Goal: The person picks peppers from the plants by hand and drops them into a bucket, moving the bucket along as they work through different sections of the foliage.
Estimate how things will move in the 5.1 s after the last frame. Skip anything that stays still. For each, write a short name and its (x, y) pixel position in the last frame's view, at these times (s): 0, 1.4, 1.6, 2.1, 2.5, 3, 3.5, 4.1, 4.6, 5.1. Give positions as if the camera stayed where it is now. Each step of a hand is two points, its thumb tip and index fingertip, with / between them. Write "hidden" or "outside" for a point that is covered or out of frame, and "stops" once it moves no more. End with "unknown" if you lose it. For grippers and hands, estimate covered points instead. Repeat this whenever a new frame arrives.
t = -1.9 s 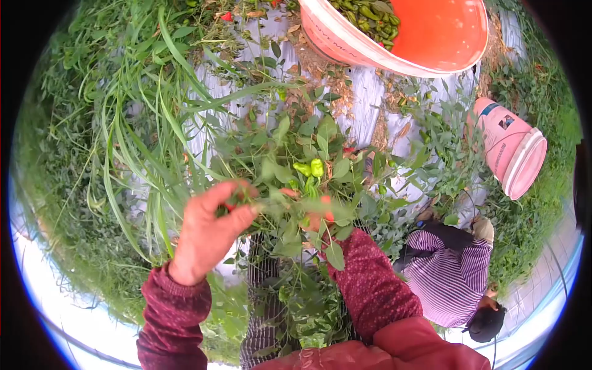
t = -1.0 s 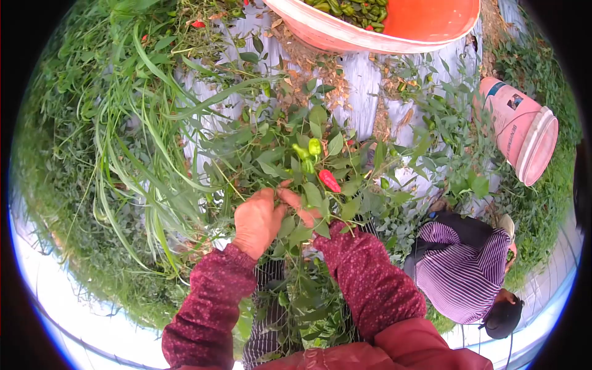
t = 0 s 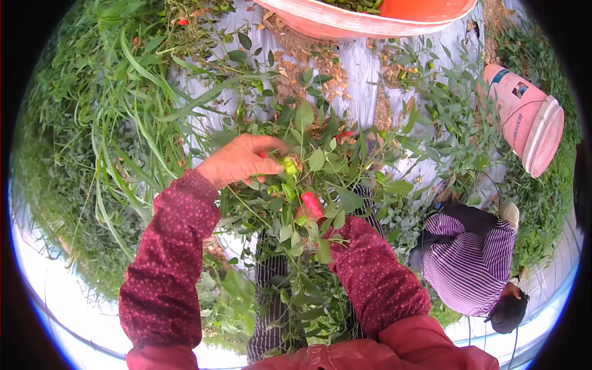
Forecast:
handful of green and red peppers: (289, 166) (394, 153) (494, 54) (315, 164) hidden hidden hidden hidden hidden hidden
pepper plant with red and green peppers: (301, 180) (324, 160) (306, 168) (313, 182) (309, 186) (309, 173) (305, 161) (297, 163) (292, 169) (299, 179)
left hand: (282, 170)/(283, 153) (337, 191)/(324, 171) (328, 119)/(313, 110) (295, 171)/(301, 157) (298, 186)/(299, 175) (272, 197)/(273, 184) (248, 170)/(258, 154) (283, 214)/(286, 196) unknown
right hand: (292, 190)/(276, 179) (286, 189)/(281, 167) (284, 188)/(280, 166) (292, 185)/(287, 171) (288, 194)/(279, 185) (294, 204)/(284, 184) (292, 187)/(292, 166) (302, 195)/(285, 178) (307, 191)/(285, 173) (316, 204)/(294, 191)

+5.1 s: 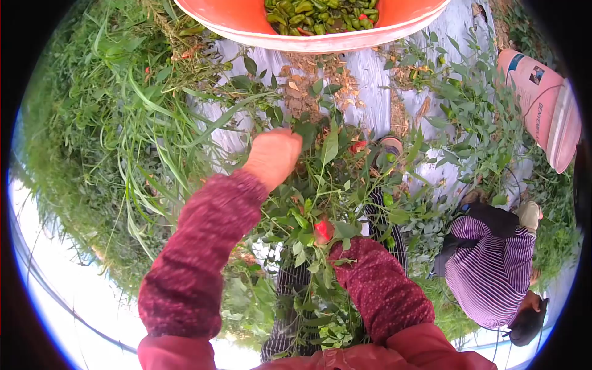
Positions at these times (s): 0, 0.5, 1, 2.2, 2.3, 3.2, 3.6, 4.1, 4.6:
handful of green peppers: hidden hidden hidden (293, 225) (290, 245) (398, 273) (410, 245) hidden hidden
pepper plant with red and green peppers: (310, 194) (309, 193) (285, 171) (244, 196) (235, 201) (286, 201) (297, 201) stops
left hand: (284, 154)/(289, 144) (251, 172)/(256, 158) (287, 205)/(281, 188) (223, 209)/(221, 203) (229, 211)/(225, 205) (299, 253)/(282, 234) (316, 257)/(310, 231) (331, 258)/(329, 238) (327, 267)/(326, 251)
right hand: (327, 219)/(307, 206) (309, 207)/(295, 193) (307, 203)/(302, 197) (294, 213)/(283, 200) (297, 239)/(282, 222) (397, 256)/(390, 242) (409, 228)/(409, 209) (322, 240)/(330, 228) (316, 232)/(325, 225)

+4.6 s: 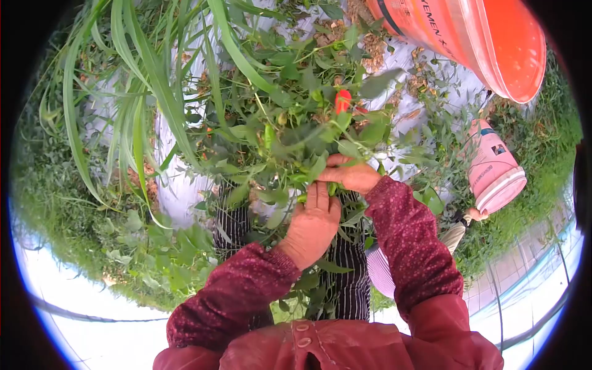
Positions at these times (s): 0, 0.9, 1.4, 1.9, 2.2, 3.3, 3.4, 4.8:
pepper plant with red and green peppers: (310, 134) (300, 123) (298, 125) (297, 128) (290, 130) (317, 125) (317, 122) (360, 111)
left hand: (324, 216)/(330, 197) (316, 194)/(308, 184) (269, 170)/(269, 149) (279, 186)/(271, 170) (277, 202)/(270, 183) (223, 121)/(226, 127) (217, 105)/(219, 108) (316, 164)/(316, 161)
right hand: (317, 174)/(318, 170) (315, 176)/(319, 176) (317, 170)/(322, 168) (321, 171)/(326, 165) (328, 182)/(328, 167) (339, 163)/(344, 153) (342, 161)/(346, 150) (298, 136)/(297, 136)

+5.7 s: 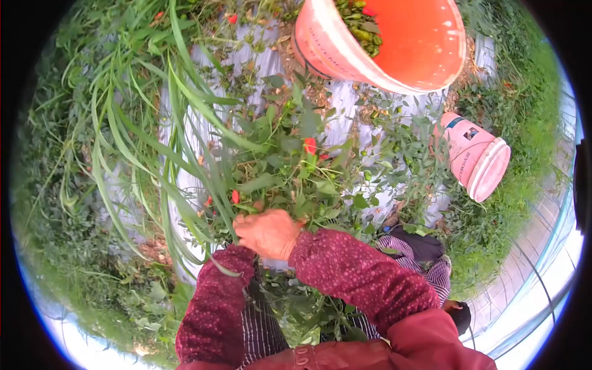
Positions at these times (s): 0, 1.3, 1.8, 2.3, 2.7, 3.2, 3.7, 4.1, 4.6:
handful of green peppers: hidden (312, 208) (337, 187) (333, 192) (443, 205) (526, 68) hidden hidden hidden
pepper plant with red and green peppers: (291, 171) (285, 163) (300, 151) (284, 155) (280, 177) stops
left hand: (266, 219)/(257, 201) (293, 107)/(285, 103) (307, 150)/(307, 148) (272, 175)/(269, 174) (316, 187)/(296, 173) (565, 137)/(521, 79) (190, 335)/(190, 327) (181, 341)/(183, 331) (410, 346)/(396, 334)
right hand: (244, 240)/(244, 231) (306, 202)/(304, 184) (342, 168)/(334, 164) (327, 187)/(326, 176) (457, 189)/(441, 170) (552, 112)/(514, 93) (425, 310)/(418, 302) (440, 321)/(442, 304) (526, 257)/(525, 247)

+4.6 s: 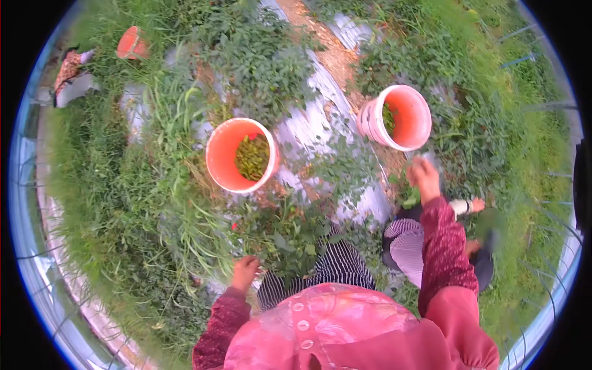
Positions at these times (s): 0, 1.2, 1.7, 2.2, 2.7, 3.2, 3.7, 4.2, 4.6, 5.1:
orange bucket: (242, 155) (247, 150) (250, 146) (261, 148) stops
left hand: (255, 261)/(258, 260) (240, 173)/(242, 177) (273, 169)/(274, 172) (296, 174)/(296, 176) (313, 159)/(314, 158) (322, 166)/(321, 164) (321, 183)/(324, 178) (324, 184)/(326, 181) (329, 183)/(326, 180) (341, 184)/(340, 181)
right hand: (416, 167)/(414, 160) (443, 157)/(446, 150) (313, 194)/(311, 191) (300, 192)/(299, 190) (297, 187)/(297, 186) (297, 186)/(297, 184) (297, 190)/(298, 190) (292, 198)/(294, 201) (287, 197)/(287, 200) (297, 192)/(295, 192)

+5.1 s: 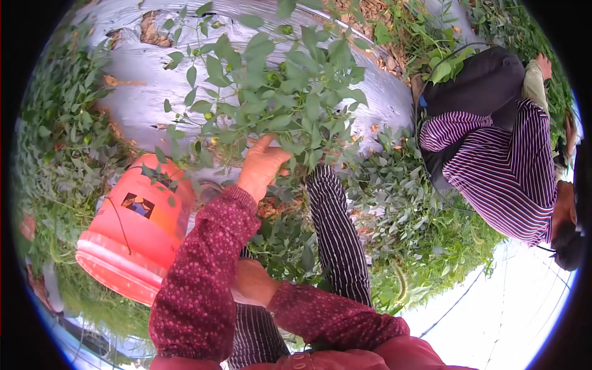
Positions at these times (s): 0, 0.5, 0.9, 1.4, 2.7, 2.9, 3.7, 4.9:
pepper plant with green peppers: (278, 97) (281, 122) (263, 131) (242, 141) (210, 160) (217, 157) (187, 184) (176, 186)
left hand: (289, 154)/(283, 139) (252, 162)/(255, 160) (237, 188)/(242, 188) (226, 212)/(224, 203) (196, 161)/(197, 150) (198, 175)/(200, 154) (191, 253)/(186, 232) (234, 264)/(220, 254)
right hand: (221, 281)/(221, 277) (275, 249)/(271, 245) (304, 168)/(299, 151) (238, 193)/(242, 150) (229, 233)/(231, 227) (243, 217)/(247, 193) (207, 229)/(199, 206) (200, 235)/(199, 218)

